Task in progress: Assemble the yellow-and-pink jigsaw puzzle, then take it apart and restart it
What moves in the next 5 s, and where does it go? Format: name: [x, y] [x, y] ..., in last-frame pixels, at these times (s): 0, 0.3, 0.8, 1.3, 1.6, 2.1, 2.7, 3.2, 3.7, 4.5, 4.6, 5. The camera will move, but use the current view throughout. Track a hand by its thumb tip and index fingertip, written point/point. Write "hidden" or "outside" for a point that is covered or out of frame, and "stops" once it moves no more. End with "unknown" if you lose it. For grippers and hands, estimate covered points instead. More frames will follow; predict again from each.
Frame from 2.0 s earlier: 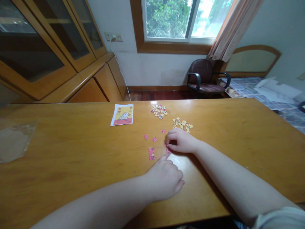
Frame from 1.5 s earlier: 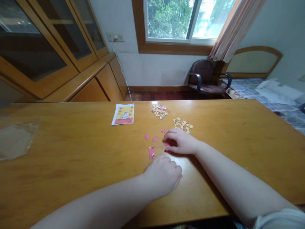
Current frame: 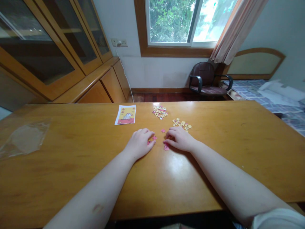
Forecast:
pink puzzle piece: [155, 138] [156, 142] [156, 147] [156, 150] [158, 146] [161, 146] stops
left hand: [155, 140]/[155, 137] [157, 142]/[157, 141] [155, 150]/[156, 151] [155, 151]/[157, 151] [158, 148]/[157, 148] [159, 146]/[161, 148] [162, 146]/[162, 146] [162, 149]/[160, 148] [162, 148]/[161, 147] [156, 142]/[158, 142] [154, 139]/[155, 139] [154, 140]/[159, 137]
right hand: [165, 142]/[167, 140] [165, 136]/[168, 138] [165, 137]/[167, 139] [165, 140]/[167, 141] [166, 147]/[167, 139] [166, 146]/[166, 139] [165, 146]/[166, 139] [166, 146]/[166, 139] [165, 147]/[166, 140] [164, 137]/[164, 133] [162, 141]/[161, 133] [162, 151]/[161, 148]

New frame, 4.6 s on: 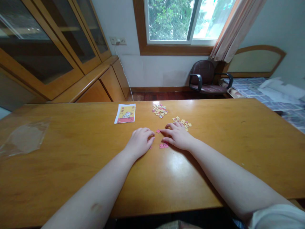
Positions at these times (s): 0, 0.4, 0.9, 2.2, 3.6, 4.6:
pink puzzle piece: [159, 132] hidden hidden [158, 141] [156, 144] [157, 144]
left hand: [153, 137]/[155, 137] [154, 139]/[159, 135] [155, 141]/[160, 140] [156, 141]/[155, 143] [151, 144]/[147, 143] [153, 142]/[150, 143]
right hand: [162, 139]/[161, 132] [162, 149]/[161, 146] [164, 146]/[163, 144] [159, 144]/[158, 141] [159, 147]/[158, 147] [159, 146]/[158, 146]

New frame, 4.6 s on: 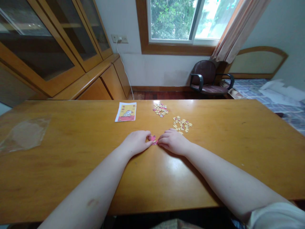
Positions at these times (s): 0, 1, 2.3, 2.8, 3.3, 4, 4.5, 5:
pink puzzle piece: hidden [147, 132] [143, 139] [157, 140] [159, 142] [159, 142] stops
left hand: [153, 141]/[150, 141] [147, 133]/[147, 130] [143, 140]/[142, 139] [157, 141]/[154, 137] [159, 143]/[155, 139] [156, 145]/[155, 141] [157, 142]/[156, 141] [159, 141]/[159, 141]
right hand: [159, 145]/[158, 145] [162, 137]/[162, 138] [163, 137]/[162, 138] [160, 143]/[159, 140] [159, 145]/[159, 143] [163, 142]/[162, 142] [164, 142]/[163, 141] [166, 142]/[164, 141]

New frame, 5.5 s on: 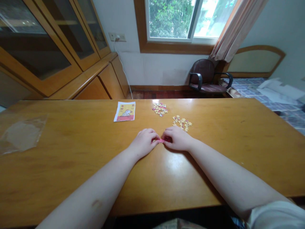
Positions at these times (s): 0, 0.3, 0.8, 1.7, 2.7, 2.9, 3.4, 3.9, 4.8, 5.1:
left hand: [160, 141]/[159, 141] [160, 141]/[159, 142] [158, 142]/[157, 141] [158, 142]/[157, 141] [156, 142]/[154, 141] [157, 141]/[154, 141] [156, 141]/[155, 141] [157, 142]/[157, 142] [153, 143]/[151, 137] [153, 144]/[151, 137]
right hand: [165, 142]/[164, 141] [165, 142]/[164, 142] [164, 142]/[163, 143] [164, 142]/[163, 141] [163, 144]/[160, 143] [163, 146]/[160, 144] [162, 145]/[160, 144] [164, 138]/[162, 138] [166, 132]/[165, 133] [166, 133]/[165, 134]

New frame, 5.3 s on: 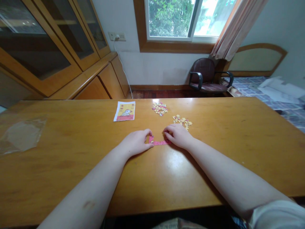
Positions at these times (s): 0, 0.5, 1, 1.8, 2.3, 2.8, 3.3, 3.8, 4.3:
yellow puzzle piece: hidden [175, 129] [173, 126] [169, 129] [168, 131] [168, 131] [165, 129] [160, 138] [151, 131]
left hand: [153, 145]/[151, 137] [151, 134]/[148, 136] [152, 135]/[148, 137] [152, 136]/[149, 136] [152, 136]/[149, 137] [152, 136]/[149, 137] [152, 135]/[150, 136] [158, 139]/[157, 139] [150, 131]/[150, 129]
right hand: [165, 133]/[164, 134] [182, 123]/[181, 123] [177, 125]/[174, 126] [170, 126]/[167, 127] [168, 130]/[169, 128] [168, 131]/[170, 129] [167, 129]/[164, 128] [161, 138]/[164, 135] [162, 138]/[161, 137]

